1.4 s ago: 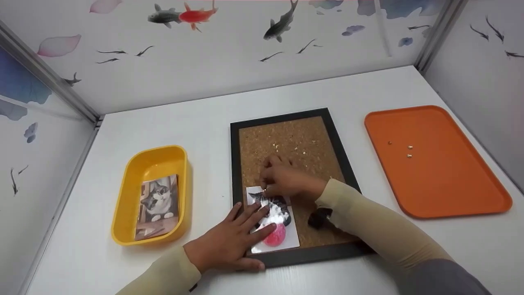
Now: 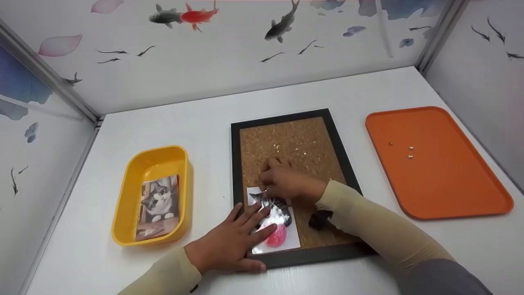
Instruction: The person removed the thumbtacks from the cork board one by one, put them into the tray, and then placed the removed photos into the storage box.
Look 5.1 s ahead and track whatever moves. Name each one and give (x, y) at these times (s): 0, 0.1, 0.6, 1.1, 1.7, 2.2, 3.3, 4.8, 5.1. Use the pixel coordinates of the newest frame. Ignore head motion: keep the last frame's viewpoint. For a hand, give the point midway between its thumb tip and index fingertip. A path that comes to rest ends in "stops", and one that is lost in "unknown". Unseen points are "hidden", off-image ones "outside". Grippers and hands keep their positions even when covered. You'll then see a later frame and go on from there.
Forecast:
right hand: (269, 194) (269, 194) (269, 194) (268, 193) (269, 193) (270, 194) (269, 191) (290, 180) (300, 177)

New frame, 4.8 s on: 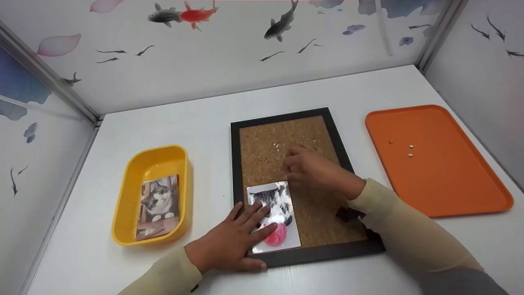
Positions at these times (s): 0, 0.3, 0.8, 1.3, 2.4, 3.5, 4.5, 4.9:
right hand: (290, 179) (300, 176) (317, 172) (340, 169) (406, 162) (407, 153) (402, 156) (403, 153)

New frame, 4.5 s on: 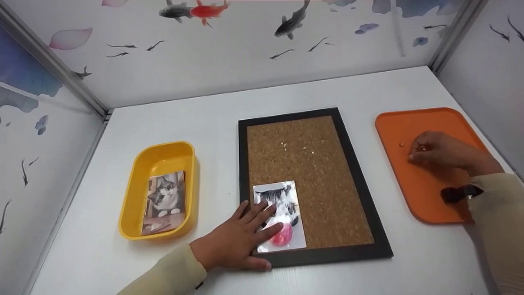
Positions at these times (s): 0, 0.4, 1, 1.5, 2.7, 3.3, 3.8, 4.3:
right hand: (412, 159) (413, 156) (398, 157) (375, 161) (328, 169) (309, 179) (294, 188) (286, 191)

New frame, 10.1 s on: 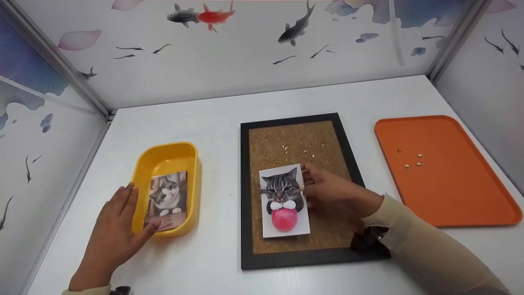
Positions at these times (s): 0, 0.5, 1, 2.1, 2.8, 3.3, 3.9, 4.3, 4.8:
photo of tabby cat with pink ball: (283, 201) (282, 196) (276, 193) (236, 183) (209, 181) (194, 180) (183, 178) (176, 178) (164, 188)
right hand: (299, 183) (299, 178) (294, 176) (251, 162) (227, 162) (211, 161) (199, 160) (192, 161) (179, 171)

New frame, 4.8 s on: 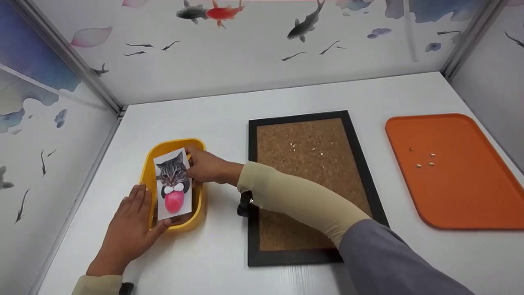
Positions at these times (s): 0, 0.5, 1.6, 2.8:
photo of tabby cat with pink ball: (173, 184) (167, 180) (169, 190) (172, 197)
right hand: (187, 167) (182, 165) (181, 172) (181, 181)

